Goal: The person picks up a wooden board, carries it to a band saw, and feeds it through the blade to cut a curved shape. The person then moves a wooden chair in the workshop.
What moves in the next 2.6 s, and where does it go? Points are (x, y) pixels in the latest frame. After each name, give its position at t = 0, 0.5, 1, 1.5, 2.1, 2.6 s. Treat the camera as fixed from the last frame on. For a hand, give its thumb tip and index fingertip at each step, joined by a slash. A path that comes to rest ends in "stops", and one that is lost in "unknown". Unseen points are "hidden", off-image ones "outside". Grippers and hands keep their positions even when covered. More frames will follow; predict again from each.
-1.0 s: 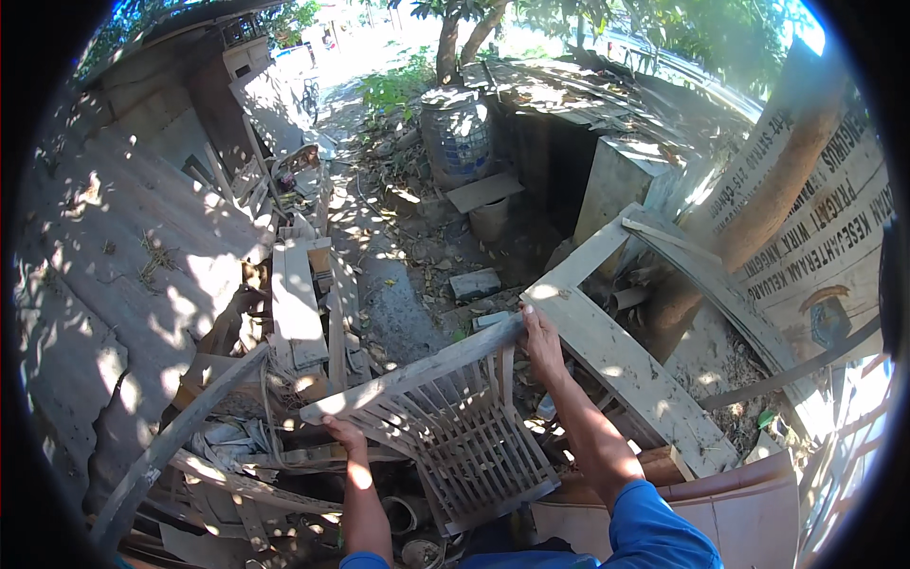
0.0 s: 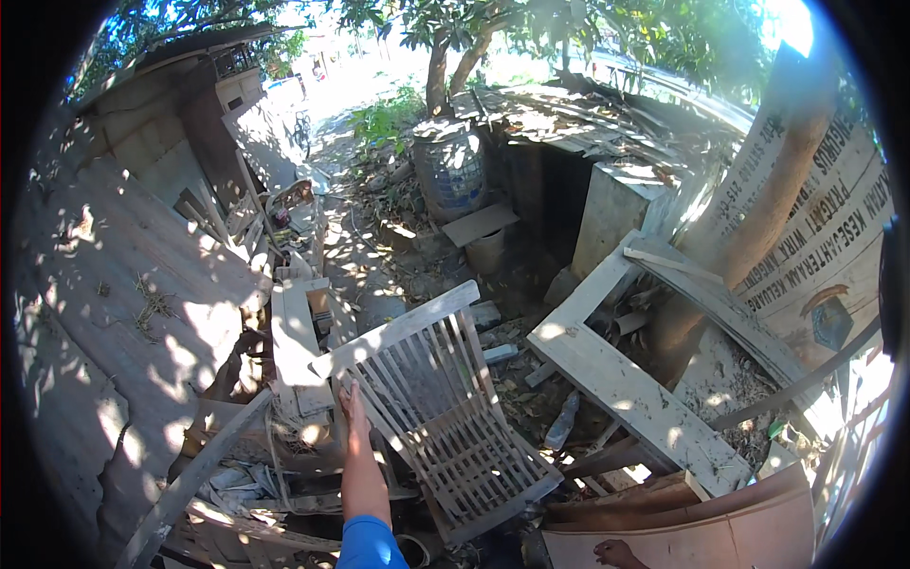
left hand: (350, 384)/(337, 392) (480, 500)/(467, 494) outside outside unknown
right hand: (591, 552)/(589, 551) outside outside outside unknown

